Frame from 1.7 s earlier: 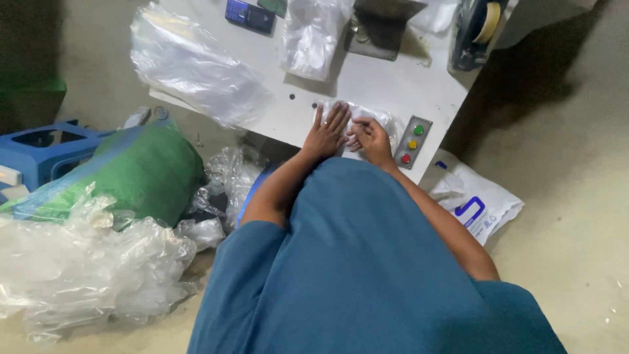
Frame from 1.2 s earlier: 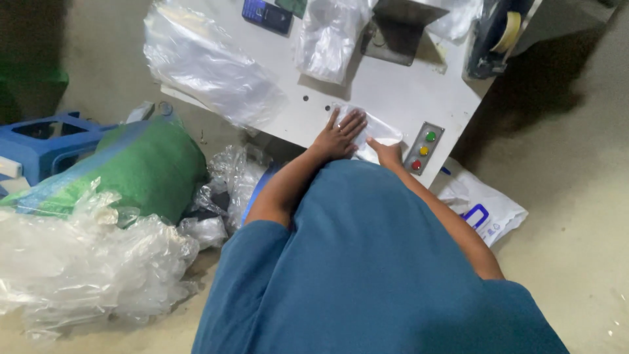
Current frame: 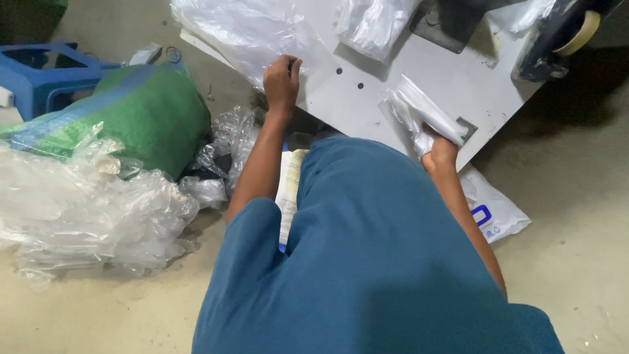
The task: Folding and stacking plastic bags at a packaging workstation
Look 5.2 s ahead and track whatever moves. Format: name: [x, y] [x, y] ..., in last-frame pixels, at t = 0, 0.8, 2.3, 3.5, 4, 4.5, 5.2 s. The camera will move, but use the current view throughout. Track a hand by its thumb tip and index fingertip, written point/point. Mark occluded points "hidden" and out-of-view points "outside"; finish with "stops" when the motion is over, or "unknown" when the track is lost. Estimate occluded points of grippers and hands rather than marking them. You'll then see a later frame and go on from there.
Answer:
folded bundle of clear bags: [425, 116] [433, 117] [444, 105] [400, 123] [400, 125] [397, 126] [446, 69]
clear plastic wrapper bag: [255, 39] [266, 34] [441, 100] [401, 121] [401, 123] [398, 124] [446, 69]
left hand: [301, 60]/[298, 62] [312, 51]/[312, 56] [478, 136]/[474, 132] [405, 117]/[413, 102] [406, 107]/[409, 102] [403, 109]/[404, 99] [436, 90]/[443, 89]
right hand: [424, 123]/[439, 115] [442, 127]/[454, 117] [463, 132]/[453, 129] [405, 126]/[438, 93] [411, 117]/[428, 99] [416, 115]/[423, 108] [539, 86]/[532, 101]

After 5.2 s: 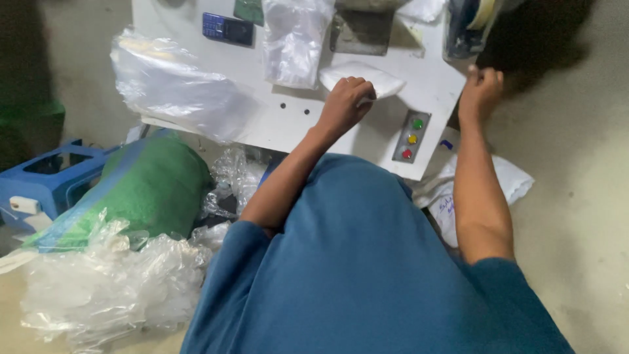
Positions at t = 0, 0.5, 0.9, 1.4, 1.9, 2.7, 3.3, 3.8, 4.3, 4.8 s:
folded bundle of clear bags: [366, 81] [393, 103] [369, 120] hidden hidden hidden hidden hidden hidden hidden
stack of packed plastic bags: [295, 44] [295, 44] [295, 44] [309, 39] [333, 80] [434, 221] [415, 203] hidden hidden hidden
white sack with blue logo: [486, 187] [486, 187] [486, 187] [486, 187] [486, 187] [442, 187] [446, 182] [449, 186] [467, 188] [456, 187]
clear plastic wrapper bag: [366, 81] [393, 103] [369, 120] hidden hidden hidden hidden hidden hidden hidden
left hand: [365, 101]/[369, 100] [387, 100]/[387, 95] [289, 56]/[285, 48] [308, 42]/[286, 29] [329, 97]/[311, 73] [387, 198]/[386, 202] [426, 204]/[403, 206] [466, 178]/[445, 163] [463, 157]/[460, 157] [307, 32]/[315, 35]
right hand: [472, 62]/[471, 77] [401, 94]/[415, 110] [372, 111]/[383, 118] [310, 47]/[310, 49] [322, 96]/[341, 94] [436, 220]/[435, 221] [412, 193]/[422, 196] [427, 218]/[432, 213] [449, 235]/[452, 236] [425, 109]/[430, 98]

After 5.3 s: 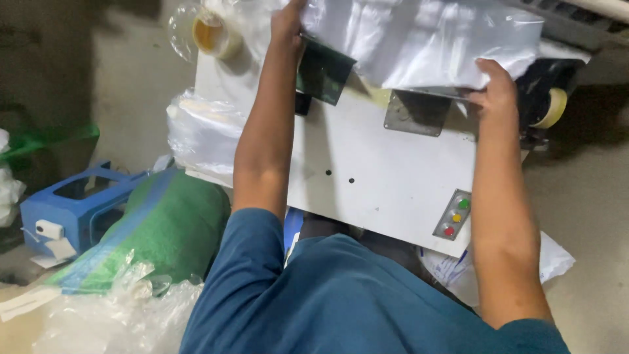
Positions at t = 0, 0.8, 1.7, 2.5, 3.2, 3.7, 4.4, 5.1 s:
bundle of clear plastic bags: [462, 44] [547, 170] [396, 250] [378, 217] [404, 219] [392, 232] [384, 230] [397, 219]
bundle of clear plastic bags: [344, 29] [365, 151] [334, 217] stops
clear plastic wrapper bag: hidden hidden hidden hidden [250, 181] [247, 198] [376, 228] [398, 221]
left hand: outside/[284, 9] [367, 133]/[366, 110] [375, 249]/[370, 202] [366, 202]/[368, 204] [285, 178]/[283, 180] [296, 169]/[291, 172] [385, 186]/[384, 190] [368, 165]/[361, 154]
right hand: [477, 62]/[481, 70] [549, 173]/[587, 148] [416, 233]/[397, 223] [378, 213]/[381, 194] [397, 203]/[411, 188] [385, 208]/[393, 195] [389, 216]/[383, 196] [411, 200]/[414, 192]

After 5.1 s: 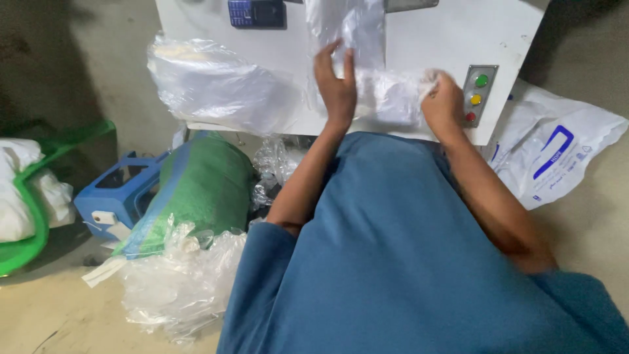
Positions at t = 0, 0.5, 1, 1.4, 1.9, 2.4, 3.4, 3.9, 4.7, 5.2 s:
bundle of clear plastic bags: [393, 98] [420, 79] [420, 79] [420, 79] [402, 92] [391, 99] [378, 66] [366, 95] [408, 74] [395, 76]
bundle of clear plastic bags: [349, 34] [346, 12] [412, 111] [407, 143] [387, 96] [433, 47] hidden hidden hidden hidden
clear plastic wrapper bag: [393, 98] [420, 79] [420, 79] [420, 79] [402, 92] [391, 99] hidden hidden hidden hidden
left hand: [354, 53]/[344, 45] [357, 44]/[351, 46] [393, 138]/[393, 119] [382, 120]/[374, 132] [376, 98]/[341, 72] [384, 94]/[366, 70] [370, 92]/[366, 58] [348, 96]/[318, 76] [284, 89]/[279, 96] [273, 78]/[272, 85]
right hand: [415, 88]/[417, 77] outside [415, 91]/[399, 70] [410, 117]/[387, 115] [400, 99]/[402, 96] [423, 72]/[430, 69] [387, 69]/[419, 56] [374, 97]/[383, 74] [417, 71]/[431, 70] [408, 75]/[420, 68]

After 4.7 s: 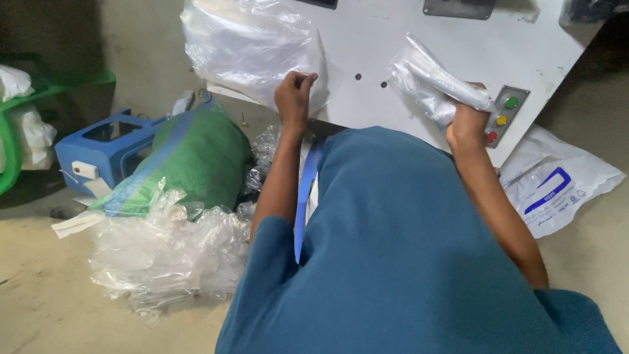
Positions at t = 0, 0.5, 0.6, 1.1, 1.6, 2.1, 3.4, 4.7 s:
bundle of clear plastic bags: [439, 84] [428, 82] [417, 84] [471, 72] [471, 57] [463, 61] [419, 84] [453, 55]
clear plastic wrapper bag: [270, 54] [275, 48] [280, 51] [428, 79] [453, 55] [448, 62] [416, 84] [441, 56]
left hand: [314, 72]/[307, 79] [308, 57]/[305, 64] [327, 59]/[325, 63] [412, 84]/[413, 69] [494, 87]/[495, 80] [471, 82]/[484, 71] [407, 72]/[410, 64] [426, 67]/[428, 66]
right hand: [448, 82]/[462, 84] [439, 83]/[453, 80] [431, 85]/[442, 84] [474, 83]/[490, 77] [456, 86]/[461, 87] [469, 62]/[466, 60] [406, 117]/[415, 94] outside/[624, 2]

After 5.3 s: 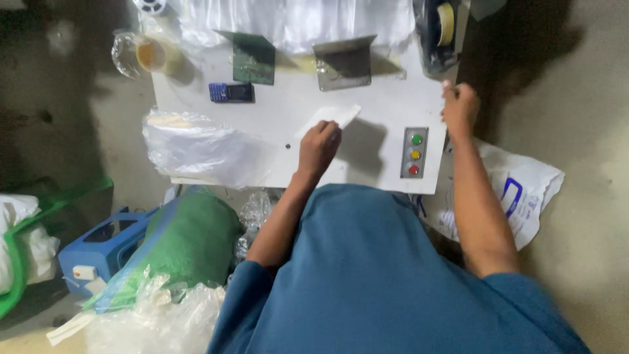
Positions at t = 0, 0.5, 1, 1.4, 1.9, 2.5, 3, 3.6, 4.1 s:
bundle of clear plastic bags: [332, 120] [358, 131] [338, 130] [328, 130] [324, 129] [290, 91] stops
clear plastic wrapper bag: [332, 120] [358, 131] [338, 130] [328, 130] [324, 129] [290, 91] stops
left hand: [339, 127]/[338, 129] [350, 124]/[346, 121] [331, 128]/[322, 132] [315, 129]/[304, 121] [312, 124]/[297, 112] [257, 65]/[250, 61] [296, 115]/[274, 120] [283, 106]/[271, 116] [269, 105]/[260, 116]
right hand: [447, 78]/[448, 91] [359, 119]/[376, 127] [346, 148]/[351, 150] [354, 143]/[361, 149] [335, 138]/[348, 150] [344, 144]/[350, 159] [349, 142]/[353, 156] [349, 144]/[355, 157] [357, 145]/[358, 156]

